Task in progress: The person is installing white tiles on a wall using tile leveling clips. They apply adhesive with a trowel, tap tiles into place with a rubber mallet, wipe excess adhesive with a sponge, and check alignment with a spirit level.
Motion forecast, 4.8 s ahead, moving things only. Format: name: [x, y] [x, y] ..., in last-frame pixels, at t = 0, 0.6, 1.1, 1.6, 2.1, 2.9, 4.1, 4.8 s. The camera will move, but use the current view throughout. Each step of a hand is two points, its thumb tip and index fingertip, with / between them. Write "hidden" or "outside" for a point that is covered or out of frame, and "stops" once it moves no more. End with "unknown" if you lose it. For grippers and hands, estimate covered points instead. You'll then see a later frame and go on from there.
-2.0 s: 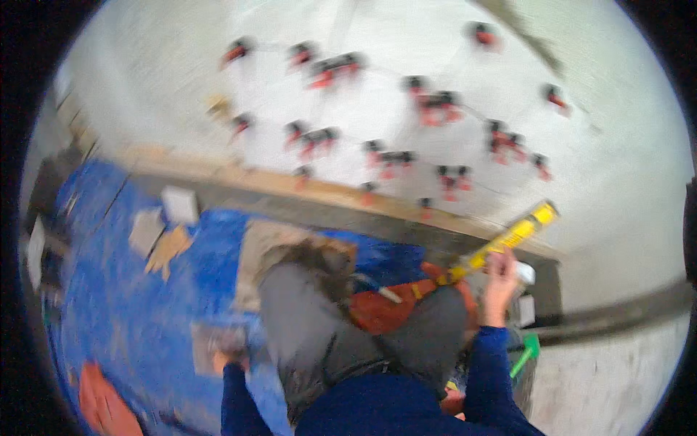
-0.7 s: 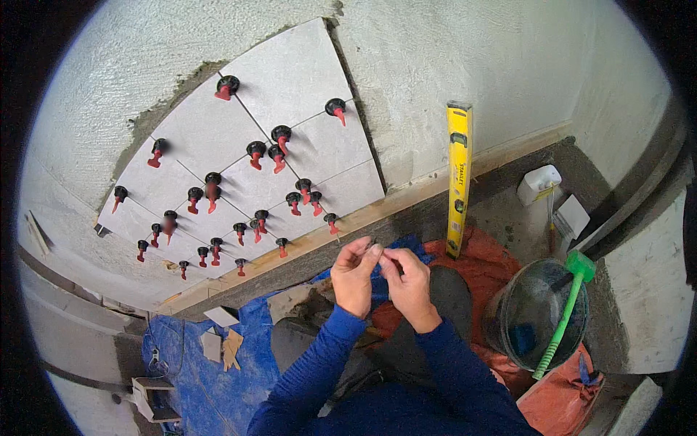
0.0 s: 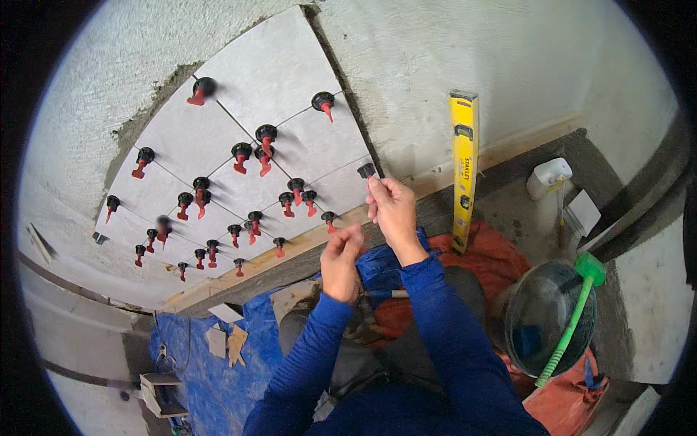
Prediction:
black and red tile leveling clip: [368, 173] [373, 169] [372, 166] [372, 167] [370, 166] [367, 169] [352, 168] [351, 169]
left hand: [356, 235]/[357, 228] [329, 308]/[337, 305] [328, 312]/[335, 308] [329, 312]/[336, 309] [334, 314]/[340, 309] [347, 317]/[350, 311] [339, 156]/[355, 139] [342, 151]/[352, 137]
right hand: [372, 179]/[366, 190] [376, 174]/[372, 186] [376, 170]/[373, 183] [374, 170]/[372, 184] [371, 168]/[372, 185] [365, 172]/[364, 186] [351, 172]/[349, 184] [349, 169]/[348, 182]

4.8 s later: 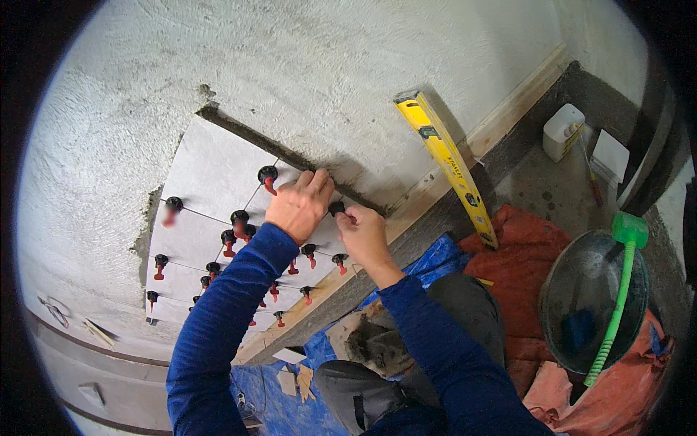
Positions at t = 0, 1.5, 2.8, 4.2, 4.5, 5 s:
left hand: [320, 200]/[325, 184] [327, 201]/[327, 191] [335, 207]/[356, 204] [351, 195]/[358, 204] [338, 211]/[356, 191] [338, 217]/[360, 194]
right hand: [338, 212]/[342, 224] [342, 218]/[351, 222] [348, 215]/[357, 215] [353, 215]/[362, 214] [349, 215]/[356, 206] [351, 214]/[356, 208]

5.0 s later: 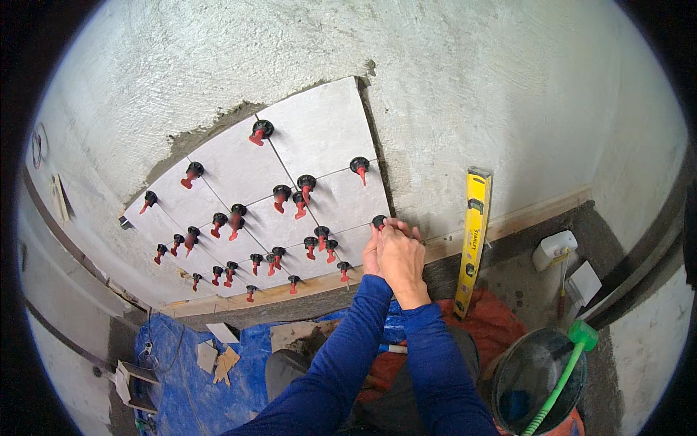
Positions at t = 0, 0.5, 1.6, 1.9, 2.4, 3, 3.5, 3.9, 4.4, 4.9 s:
left hand: [365, 231]/[396, 222] [370, 220]/[390, 222] [373, 220]/[386, 224] [374, 217]/[387, 222] [350, 298]/[371, 304] [277, 320]/[298, 323] [251, 336]/[274, 334] [237, 372]/[256, 360] [238, 365]/[249, 355] [242, 360]/[252, 350]
right hand: [382, 234]/[386, 231] [383, 232]/[388, 231] [384, 238]/[389, 232] [383, 232]/[388, 228] [395, 227]/[398, 225] [383, 223]/[386, 219] [387, 231]/[390, 222] [395, 226]/[402, 228] [357, 273]/[367, 230] [357, 221]/[365, 170]

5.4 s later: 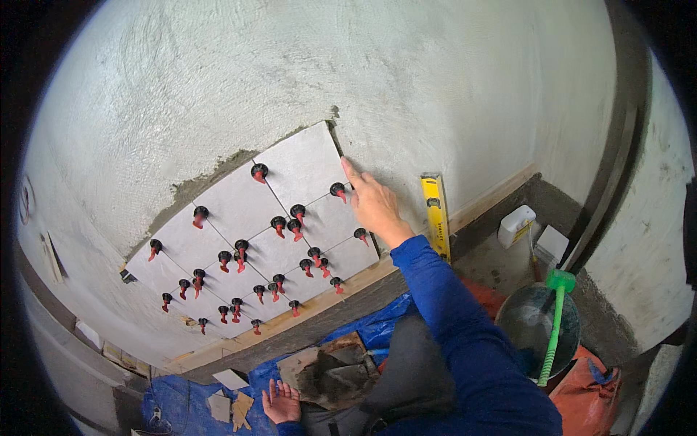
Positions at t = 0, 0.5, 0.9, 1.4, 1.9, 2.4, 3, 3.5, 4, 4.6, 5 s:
blue sponge: [524, 360] [524, 360] [524, 360] hidden hidden hidden hidden hidden [521, 271] [333, 135] [307, 116]
left hand: [261, 390]/[270, 381] [262, 392]/[271, 383] [264, 389]/[274, 381] [274, 387]/[283, 378] [278, 384]/[286, 375] [276, 386]/[283, 377] [280, 382]/[287, 373] [280, 381]/[288, 372] [264, 388]/[271, 378] [253, 401]/[260, 390] [254, 401]/[260, 389]
right hand: [359, 195]/[350, 160] [408, 252]/[406, 229] [525, 329]/[532, 326] [503, 331]/[510, 326] [513, 332]/[521, 327] [522, 337]/[529, 328] [520, 313]/[520, 307] [511, 319]/[518, 311] [514, 264]/[535, 251] [334, 147]/[329, 130] [321, 131]/[309, 120]

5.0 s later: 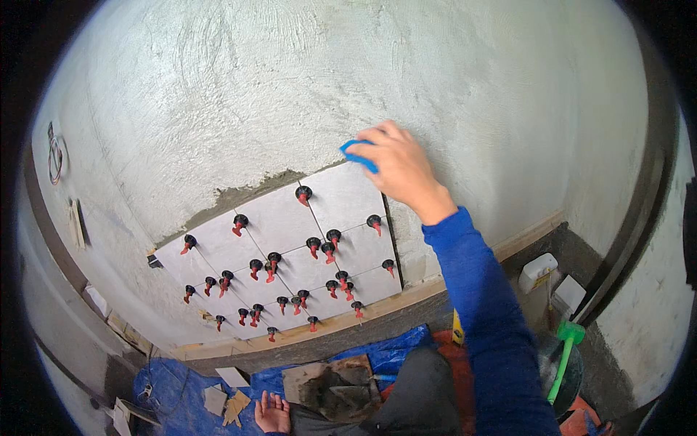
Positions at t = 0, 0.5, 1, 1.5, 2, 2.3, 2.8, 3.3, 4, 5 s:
blue sponge: [358, 155] [360, 146] [323, 172] [253, 175] [330, 167] [378, 152] [377, 165] [381, 179] [391, 248] [427, 283]
right hand: [367, 164]/[356, 152] [366, 149]/[365, 150] [329, 171]/[331, 170] [250, 208]/[255, 203] [340, 169]/[340, 170] [394, 158]/[383, 154] [376, 162]/[373, 150] [380, 177]/[377, 164] [393, 258]/[388, 246] [426, 277]/[429, 264]

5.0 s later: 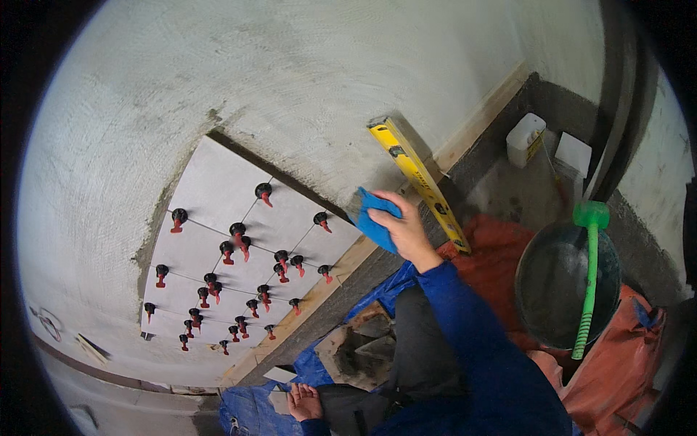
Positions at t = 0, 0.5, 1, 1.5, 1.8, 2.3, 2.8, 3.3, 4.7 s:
blue sponge: [376, 218] [341, 217] [378, 227] [360, 227] [352, 218] [326, 194] [281, 157] [249, 93] [555, 288]
left hand: [285, 393]/[293, 385] [284, 394]/[292, 385] [284, 393]/[293, 383] [287, 394]/[294, 385] [287, 393]/[295, 384] [288, 391]/[296, 382] [291, 389]/[298, 379] [293, 386]/[297, 375] [552, 279]/[545, 278]
right hand: [370, 213]/[370, 194] [340, 214]/[337, 204] [378, 225]/[374, 216] [357, 226]/[358, 219] [350, 218]/[350, 213] [324, 193]/[323, 191] [276, 152]/[277, 152] [245, 79]/[245, 72] [549, 285]/[554, 281]

